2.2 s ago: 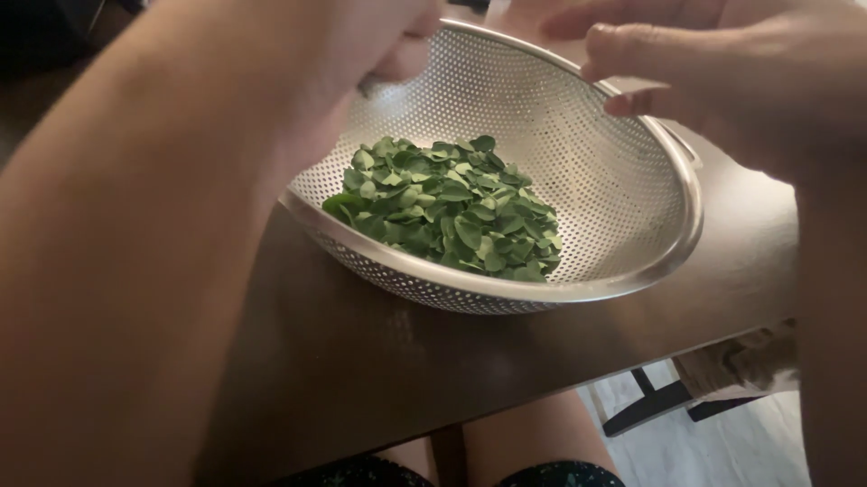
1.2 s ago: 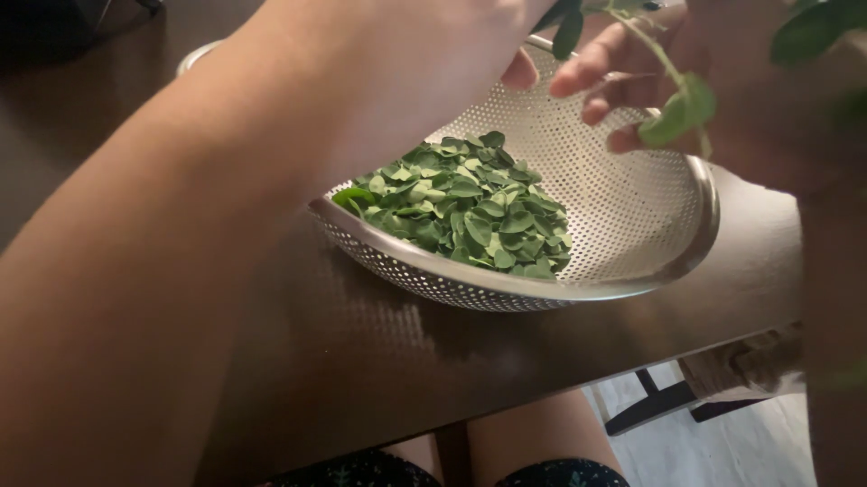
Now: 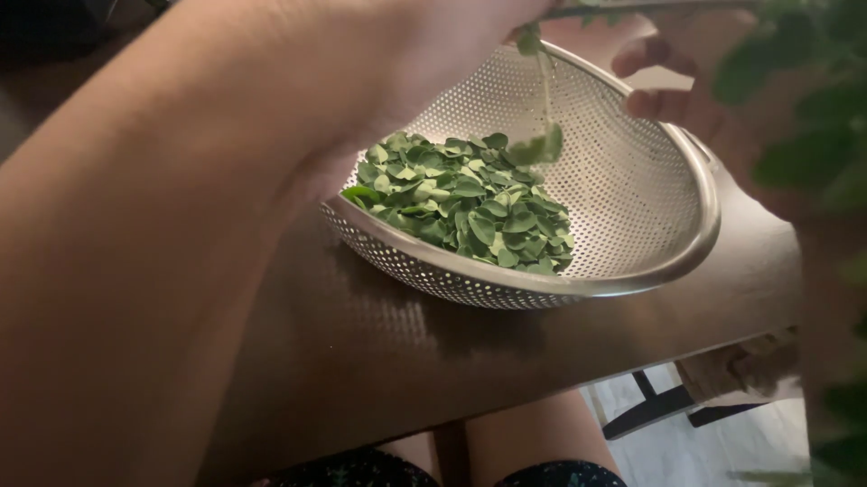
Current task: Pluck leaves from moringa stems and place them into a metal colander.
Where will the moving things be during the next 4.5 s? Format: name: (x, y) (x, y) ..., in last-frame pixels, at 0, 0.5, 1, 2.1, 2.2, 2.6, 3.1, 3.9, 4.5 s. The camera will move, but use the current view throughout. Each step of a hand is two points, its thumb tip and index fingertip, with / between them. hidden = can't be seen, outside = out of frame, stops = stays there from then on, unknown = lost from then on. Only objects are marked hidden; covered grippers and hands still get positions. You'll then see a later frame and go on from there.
leafy moringa stem: (772, 54) (732, 87) (734, 171) (736, 186) (735, 186) (745, 173) (759, 172) (749, 145) (747, 111)
left hand: (445, 84)/(413, 81) (458, 52)/(401, 66) (509, 62)/(481, 120) (521, 94)/(482, 143) (524, 92)/(487, 128) (536, 62)/(499, 119) (568, 62)/(562, 92) (539, 41)/(527, 90) (499, 38)/(506, 85)

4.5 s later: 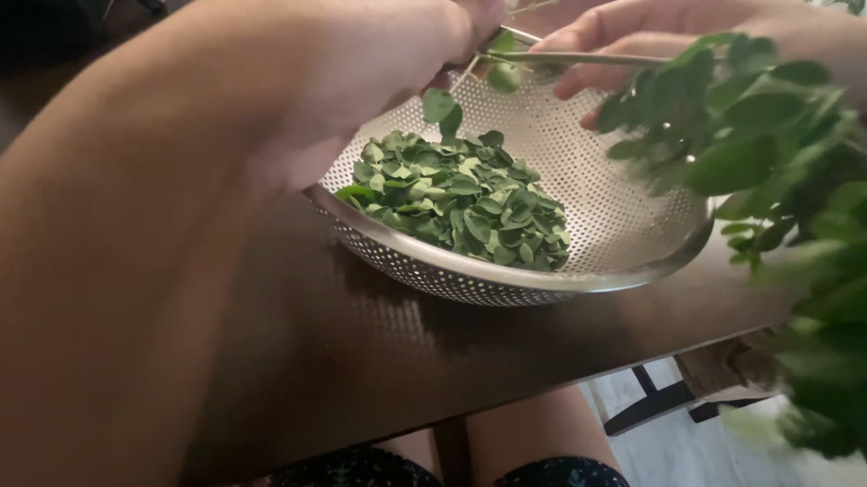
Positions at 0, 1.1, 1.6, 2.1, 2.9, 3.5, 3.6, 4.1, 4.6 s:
leafy moringa stem: (725, 101) (673, 191) (655, 181) (673, 208) (665, 227) stops
left hand: (486, 34)/(495, 80) (507, 70)/(459, 75) (496, 61)/(463, 78) (550, 80)/(532, 91) (564, 124)/(536, 117) (543, 95)/(499, 112) (546, 101)/(505, 113) (556, 120)/(535, 123) (552, 118)/(521, 121)
right hand: (613, 47)/(572, 54) (594, 99)/(588, 103) (605, 9)/(560, 18) (554, 37)/(541, 79) (575, 57)/(540, 88) (568, 69)/(542, 104) (574, 70)/(549, 87) (571, 78)/(550, 92) (570, 111)/(522, 107)

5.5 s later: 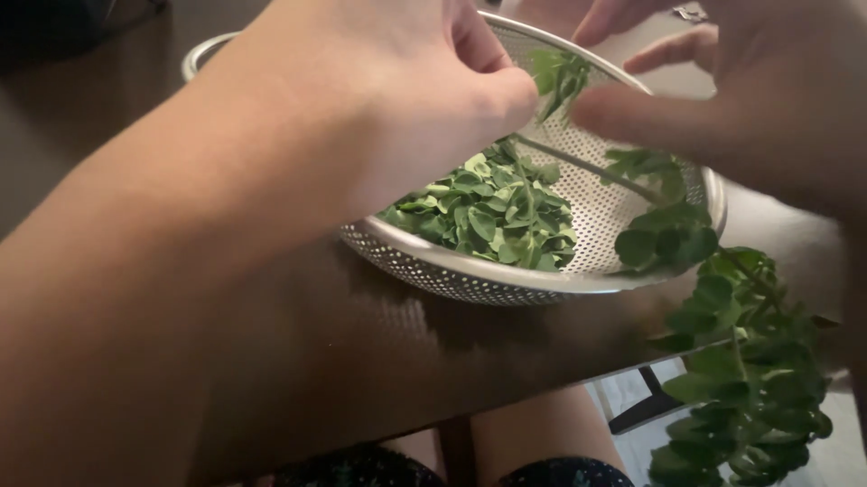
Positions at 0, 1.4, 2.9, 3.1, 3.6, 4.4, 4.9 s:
leafy moringa stem: (671, 216) (622, 200) (611, 179) (609, 176) (603, 238) (589, 236) (597, 224)
left hand: (525, 101)/(494, 118) (486, 87)/(473, 76) (521, 47)/(491, 64) (495, 24)/(447, 69) (562, 20)/(538, 43) (499, 31)/(470, 82) outside/(506, 27)
right hand: (590, 100)/(582, 27) (589, 47)/(588, 35) (608, 33)/(573, 18) (584, 45)/(536, 81) (583, 16)/(532, 26) outside/(594, 4) (642, 20)/(602, 5)

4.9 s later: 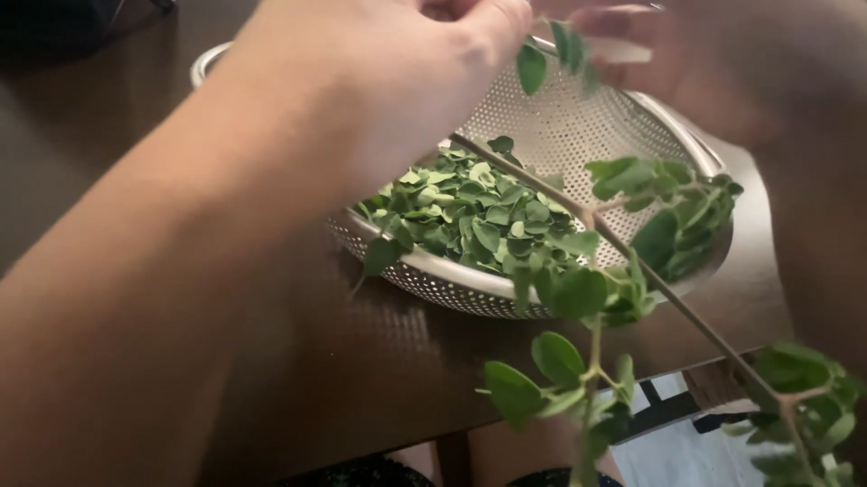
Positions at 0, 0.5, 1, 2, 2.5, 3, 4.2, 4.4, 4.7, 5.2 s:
leafy moringa stem: (603, 233) (605, 232) (602, 220) (608, 226) (623, 196) (674, 151) (697, 162) (703, 156) (709, 151) (693, 169)
left hand: (529, 9)/(520, 37) (518, 14)/(512, 49) (452, 58)/(451, 55) outside/(480, 53) (430, 53)/(436, 34) outside/(484, 50) (503, 56)/(506, 92) (500, 19)/(486, 83) (503, 22)/(477, 51) (514, 18)/(497, 56)
right hand: (650, 32)/(609, 16) (620, 22)/(580, 16) (578, 50)/(553, 65) (584, 34)/(547, 76) (563, 34)/(529, 44) (539, 41)/(516, 63) (522, 43)/(503, 46) (579, 104)/(558, 67) (622, 98)/(587, 77) (583, 71)/(550, 77)

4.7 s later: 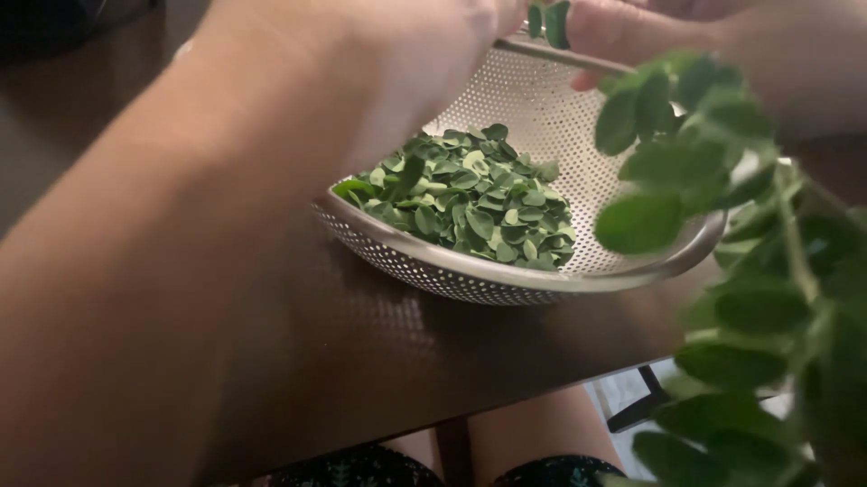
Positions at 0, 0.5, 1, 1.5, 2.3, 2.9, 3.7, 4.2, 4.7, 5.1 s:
leafy moringa stem: (704, 135) (688, 154) (680, 156) (680, 115) (639, 166) (607, 155) (573, 182) (600, 203) (592, 215) (601, 221)
left hand: (493, 5)/(468, 37) (503, 1)/(488, 41) (503, 16)/(483, 59) (494, 9)/(471, 31) (445, 23)/(438, 9) outside (342, 45)/(374, 49) (571, 93)/(530, 99) (538, 115)/(528, 94) (542, 108)/(540, 96)
right hand: (617, 83)/(581, 62) (576, 56)/(543, 63) (597, 69)/(573, 44) (595, 41)/(556, 54) (556, 43)/(524, 16) (577, 54)/(542, 60) (600, 90)/(553, 36) (673, 19)/outside outside/(612, 33) outside/(546, 23)

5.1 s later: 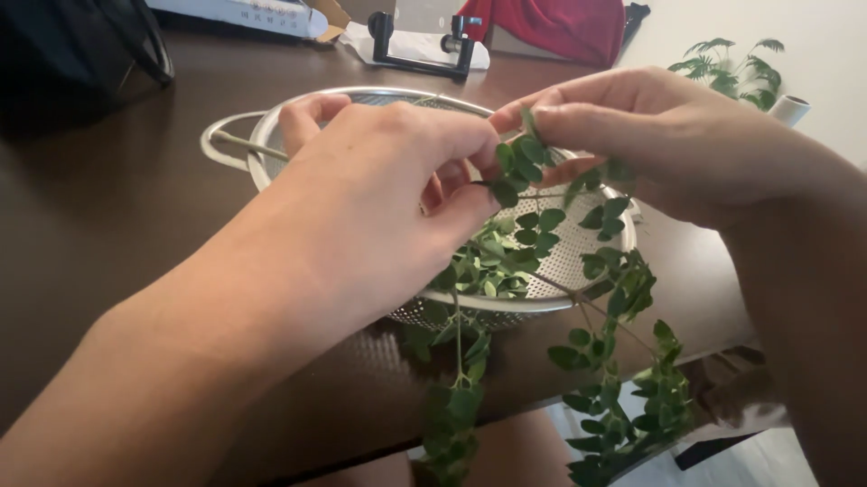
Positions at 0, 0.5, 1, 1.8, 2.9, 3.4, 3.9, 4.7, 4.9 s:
leafy moringa stem: (542, 277) (536, 282) (532, 285) (518, 284) (526, 284) (528, 285) stops
left hand: (490, 200)/(490, 191) (469, 212)/(464, 207) (471, 232)/(466, 222) (472, 168)/(442, 168) (546, 125)/(471, 192) (510, 163)/(500, 163) (509, 168)/(493, 172) (491, 190)/(459, 224) (503, 152)/(492, 163)
right hand: (548, 122)/(496, 133) (584, 67)/(547, 84) (514, 165)/(518, 186) (544, 107)/(507, 114) (551, 151)/(553, 144) (595, 64)/(541, 132) (553, 121)/(508, 137) (552, 76)/(517, 78) (540, 105)/(491, 133)

